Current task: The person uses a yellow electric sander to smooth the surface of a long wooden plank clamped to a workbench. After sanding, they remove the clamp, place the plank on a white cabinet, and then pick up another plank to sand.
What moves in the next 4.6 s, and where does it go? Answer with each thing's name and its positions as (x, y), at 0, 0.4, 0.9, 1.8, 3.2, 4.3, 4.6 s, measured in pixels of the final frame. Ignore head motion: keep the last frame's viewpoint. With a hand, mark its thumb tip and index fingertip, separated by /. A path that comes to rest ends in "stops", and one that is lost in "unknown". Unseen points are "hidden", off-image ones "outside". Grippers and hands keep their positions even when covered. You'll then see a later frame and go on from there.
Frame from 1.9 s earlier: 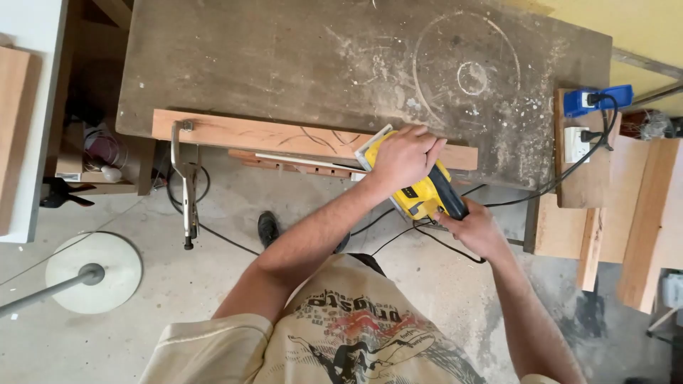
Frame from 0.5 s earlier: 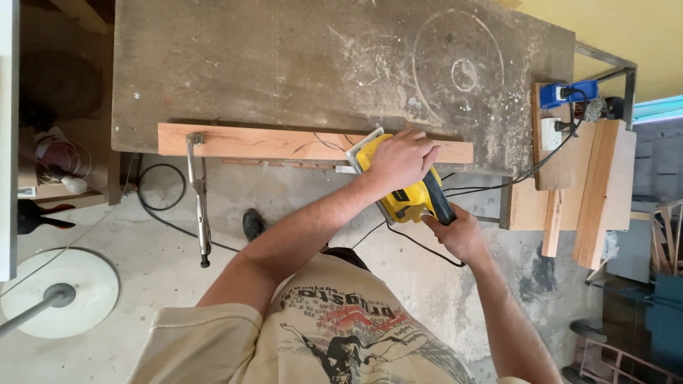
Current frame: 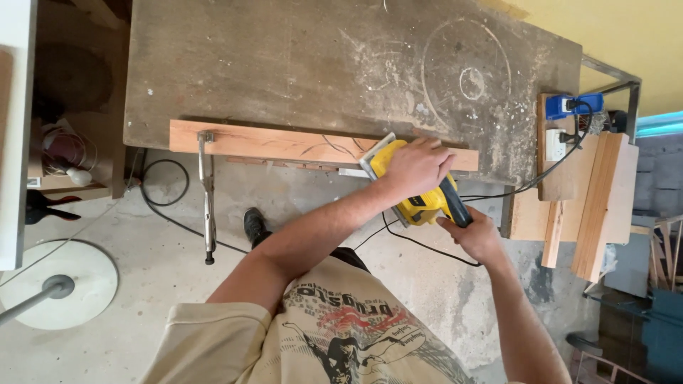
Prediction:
yellow electric sander: (413, 186) (387, 161) (300, 139) (476, 156) (528, 155) stops
left hand: (456, 155)/(445, 159) (419, 135)/(406, 142) (282, 102)/(271, 117) (504, 132)/(488, 133) (424, 203)/(423, 165) (235, 205)/(225, 188) (216, 210)/(203, 196)
right hand: (439, 223)/(452, 224) (422, 183)/(441, 167) (315, 160)/(331, 128) (494, 176)/(503, 169) (547, 168)/(561, 174) (291, 177)/(303, 150) (220, 247)/(220, 231)

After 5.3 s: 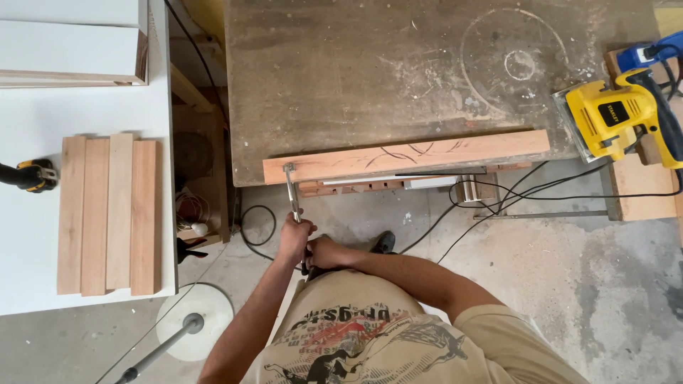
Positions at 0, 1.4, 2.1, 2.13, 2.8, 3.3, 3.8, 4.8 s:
yellow electric sander: (615, 116) (615, 116) (615, 116) (615, 116) (613, 120) (585, 120) (504, 133) (484, 137)
long wooden plank: (407, 156) (399, 161) (394, 158) (396, 159) (379, 159) (384, 157) stops
metal locking C-clamp: (296, 209) (270, 49) (270, 41) stops
left hand: (307, 227)/(301, 214) (273, 69)/(254, 58) (323, 172)/(315, 147) (320, 177)/(313, 150) (320, 176)/(303, 147) (307, 171)/(295, 144) stops
right hand: (303, 263)/(310, 259) (377, 181)/(391, 152) (490, 147)/(495, 148) (517, 144)/(524, 142) (632, 131)/(641, 139) (631, 133)/(631, 116) (539, 150)/(541, 106) (490, 146)/(497, 104)

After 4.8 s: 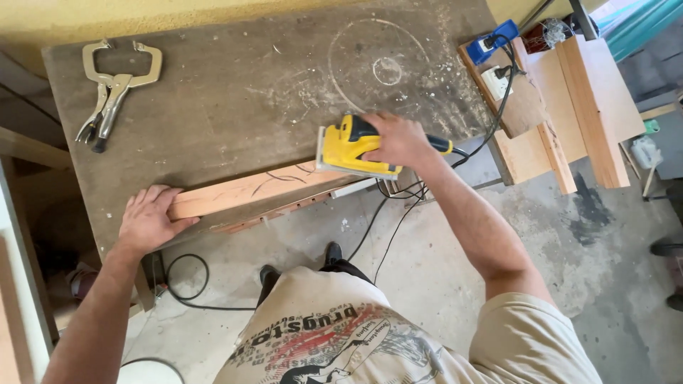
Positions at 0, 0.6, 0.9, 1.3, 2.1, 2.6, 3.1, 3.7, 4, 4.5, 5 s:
yellow electric sander: (363, 147) (346, 161) (300, 178) (370, 154) (339, 158) (294, 175) (425, 127) (347, 153) (281, 176) (388, 139) (426, 133)
long wooden plank: (284, 180) (285, 180) (278, 182) (286, 179) (285, 176) (281, 179) (296, 172) (286, 175) (286, 173) (291, 175) (293, 177)
left hand: (196, 220)/(179, 192) (197, 222)/(183, 191) (182, 225)/(175, 208) (185, 225)/(177, 206) (208, 220)/(182, 197) (208, 220)/(185, 194) (212, 219)/(186, 195) (213, 216)/(189, 192) (213, 217)/(191, 189) (212, 218)/(188, 193) (212, 222)/(186, 193)
right hand: (365, 158)/(361, 117) (337, 174)/(343, 132) (287, 193)/(289, 150) (368, 166)/(371, 126) (334, 175)/(329, 135) (290, 192)/(277, 149) (430, 135)/(431, 99) (344, 169)/(344, 129) (275, 194)/(263, 154) (382, 153)/(389, 110) (428, 142)/(428, 100)

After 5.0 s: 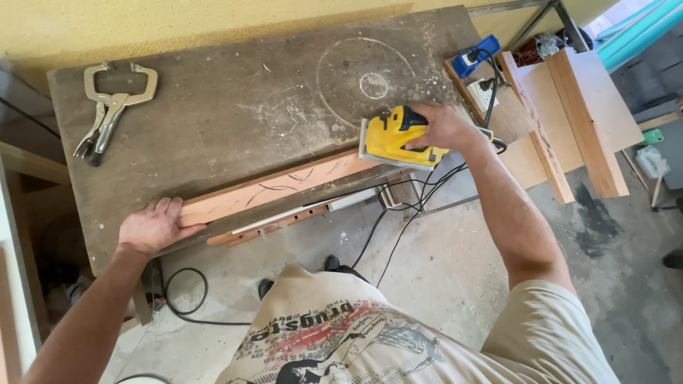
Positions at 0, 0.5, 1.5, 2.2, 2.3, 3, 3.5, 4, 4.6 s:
yellow electric sander: (406, 139) (284, 182) (421, 135) (263, 192) (254, 195) (400, 153) (394, 157) (288, 182) (324, 174)
long wooden plank: (282, 186) (275, 186) (282, 189) (277, 194) stops
left hand: (201, 230)/(177, 202) (203, 227)/(179, 203) (203, 226)/(178, 211) (202, 228)/(174, 218) (201, 229)/(173, 219) (201, 229)/(169, 225) (201, 222)/(169, 215) (202, 223)/(175, 212) (198, 222)/(169, 213)
right hand: (408, 148)/(407, 108) (276, 199)/(266, 157) (417, 142)/(425, 108) (252, 210)/(242, 168) (243, 213)/(228, 171) (404, 165)/(399, 131) (395, 170)/(392, 129) (278, 203)/(271, 159) (320, 189)/(309, 146)

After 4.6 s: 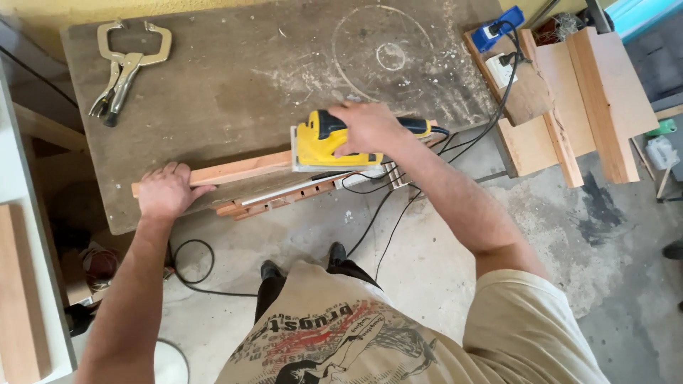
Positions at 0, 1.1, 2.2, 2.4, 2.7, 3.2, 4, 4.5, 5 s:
yellow electric sander: (339, 142) (331, 142) (432, 119) (441, 119) (383, 131) (264, 161) (417, 131) (389, 142) (271, 170)
left hand: (210, 188)/(182, 178) (211, 189)/(182, 177) (208, 191)/(172, 185) (205, 191)/(171, 185) (207, 190)/(172, 183) (193, 195)/(180, 182) (196, 194)/(172, 197) (195, 196)/(178, 190) (195, 193)/(183, 183)
right hand: (335, 157)/(325, 113) (322, 159)/(313, 116) (436, 133)/(437, 95) (446, 129)/(446, 94) (382, 143)/(379, 110) (250, 180)/(235, 133) (416, 143)/(417, 100) (389, 155)/(389, 116) (262, 190)/(249, 148)

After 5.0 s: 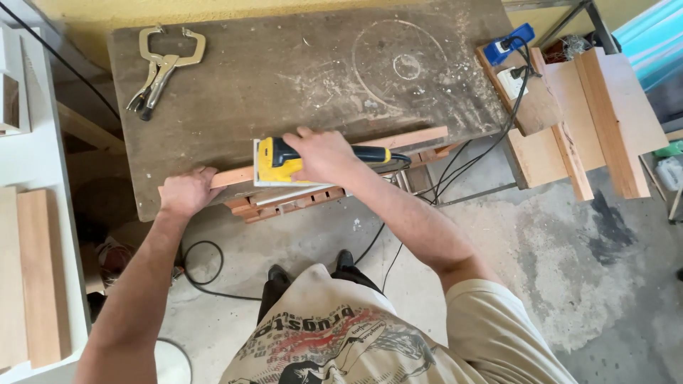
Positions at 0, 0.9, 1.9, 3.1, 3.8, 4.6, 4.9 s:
yellow electric sander: (301, 161) (455, 117) (299, 152) (410, 125) (299, 150) (453, 119) (416, 132)
right hand: (292, 179)/(282, 140) (458, 125)/(460, 92) (288, 168)/(278, 128) (404, 136)/(411, 100) (287, 164)/(272, 121) (448, 127)/(461, 93) (410, 141)/(418, 107)

